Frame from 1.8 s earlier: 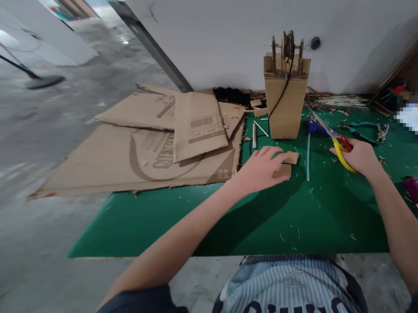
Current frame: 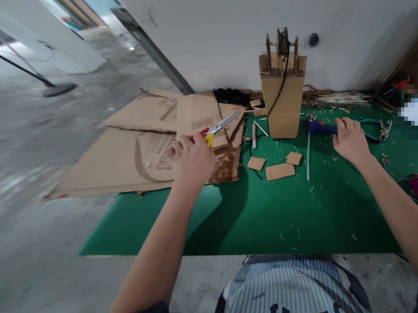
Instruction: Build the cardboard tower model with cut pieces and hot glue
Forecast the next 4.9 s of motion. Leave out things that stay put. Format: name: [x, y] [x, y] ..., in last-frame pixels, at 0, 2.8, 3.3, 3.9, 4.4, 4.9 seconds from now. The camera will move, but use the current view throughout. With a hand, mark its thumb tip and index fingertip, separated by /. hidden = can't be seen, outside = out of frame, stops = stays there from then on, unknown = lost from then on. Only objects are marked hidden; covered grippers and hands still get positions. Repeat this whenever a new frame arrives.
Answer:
red and yellow handled scissors: [210, 134] [219, 138] stops
larger cardboard square: hidden hidden hidden [235, 87] [230, 87] [227, 92]
right hand: [332, 136]/[334, 120] [328, 136]/[328, 128] stops

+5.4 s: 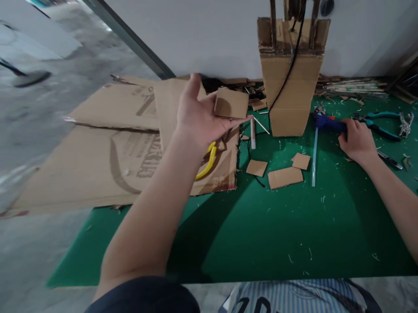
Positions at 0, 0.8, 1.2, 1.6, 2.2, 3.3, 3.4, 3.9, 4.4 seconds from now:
larger cardboard square: [232, 103] [245, 141] [242, 142] [239, 144] stops
rectangular cardboard strip: [285, 177] [285, 177] [285, 177] [285, 177] [277, 165] hidden hidden hidden [276, 167]
small cardboard square: [301, 161] [301, 161] [301, 161] [301, 161] [301, 161] [301, 161] [301, 161] [316, 142] [313, 149]
smallest cardboard square: hidden hidden hidden hidden [306, 163] [306, 163] [306, 163] [306, 163] [297, 160]
left hand: [204, 71]/[233, 86] [252, 144]/[250, 127] [266, 163]/[267, 148] [279, 188]/[289, 163] [264, 170]/[267, 160] [295, 166]/[303, 153] [298, 165]/[302, 157] [297, 166]/[303, 144] [289, 152]/[293, 154]
right hand: [341, 134]/[341, 123] [341, 134]/[340, 123] [341, 134]/[341, 123] [341, 133]/[340, 122] [341, 133]/[340, 122] [329, 142]/[323, 134] [314, 160]/[313, 155] [317, 149]/[316, 144] [312, 159]/[309, 140]

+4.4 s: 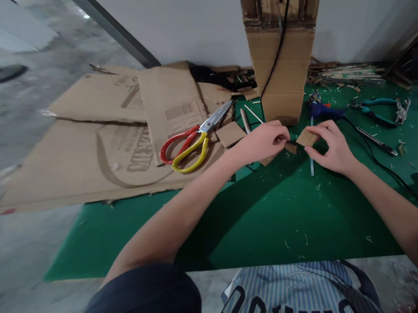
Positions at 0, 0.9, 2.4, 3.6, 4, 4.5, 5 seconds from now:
rectangular cardboard strip: [270, 156] [296, 153] [279, 158] [283, 143] stops
small cardboard square: [307, 136] [302, 136] [295, 130] [300, 136] [302, 133] [305, 134] [309, 129]
smallest cardboard square: [291, 148] hidden [301, 157] stops
left hand: [283, 141]/[288, 143] [284, 139]/[284, 141] [274, 155]/[272, 146] [272, 159]/[274, 137] [269, 157]/[273, 138] [271, 155]/[273, 134] [271, 154]/[271, 132]
right hand: [307, 147]/[304, 129] [309, 142]/[305, 132] [296, 149]/[290, 138] [303, 147]/[301, 140] [301, 147]/[309, 140] [303, 145]/[309, 137] [309, 132]/[308, 125]

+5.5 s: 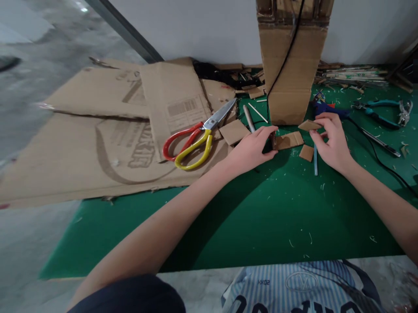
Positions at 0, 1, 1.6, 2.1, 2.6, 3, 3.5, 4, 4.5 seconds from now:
blue hot glue gun: [322, 109] [322, 109] [322, 109] [322, 109] [322, 109] [333, 111] [321, 133] [305, 159] [304, 160]
small cardboard square: [274, 141] [274, 140] [274, 140] [273, 140] [271, 140] [264, 130] [261, 127] [266, 131] [268, 134]
small cardboard square: [310, 125] [302, 140] [302, 138] [304, 137] [286, 166] stops
left hand: [275, 151]/[276, 129] [274, 152]/[279, 129] [275, 152]/[277, 129] [275, 152]/[277, 130] [274, 151]/[274, 130] [271, 141]/[266, 119] [262, 126]/[262, 116] [267, 129]/[268, 123] [269, 132]/[270, 127]
right hand: [312, 130]/[309, 126] [300, 151]/[294, 130] [299, 148]/[296, 129] [301, 148]/[298, 128] [337, 122]/[336, 100] [339, 118]/[348, 114] unknown

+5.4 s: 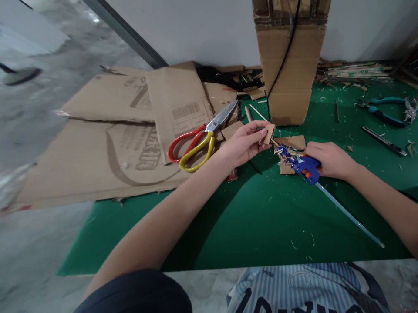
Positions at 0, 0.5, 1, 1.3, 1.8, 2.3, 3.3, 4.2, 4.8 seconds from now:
blue hot glue gun: [304, 167] [304, 169] [305, 166] [305, 163] [306, 159] [304, 165] [304, 168] [311, 154] [313, 150]
left hand: [269, 132]/[269, 127] [270, 131]/[269, 126] [270, 132]/[269, 127] [270, 132]/[269, 127] [268, 130]/[269, 128] [268, 131]/[268, 128] [269, 131]/[268, 128] [269, 130]/[267, 130] [275, 136]/[276, 138]
right hand: [308, 163]/[306, 162] [311, 165]/[302, 163] [309, 162]/[306, 161] [308, 161]/[309, 160] [310, 158]/[310, 158] [310, 160]/[309, 161] [314, 162]/[304, 161] [306, 157]/[301, 145] [307, 154]/[302, 141]

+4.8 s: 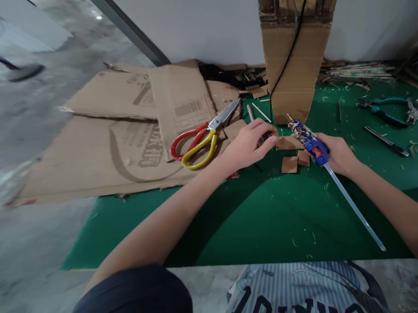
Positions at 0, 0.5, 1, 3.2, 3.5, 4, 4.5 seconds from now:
blue hot glue gun: [315, 149] [310, 150] [312, 149] [321, 140] [324, 140] stops
left hand: [277, 135]/[278, 137] [275, 135]/[278, 137] [278, 147]/[280, 136] [274, 148]/[275, 132] [275, 149]/[276, 130] [274, 150]/[276, 134] [288, 172]/[294, 159]
right hand: [308, 153]/[304, 140] [309, 155]/[302, 139] [308, 155]/[303, 139] [309, 148]/[308, 139] [309, 147]/[314, 141] stops

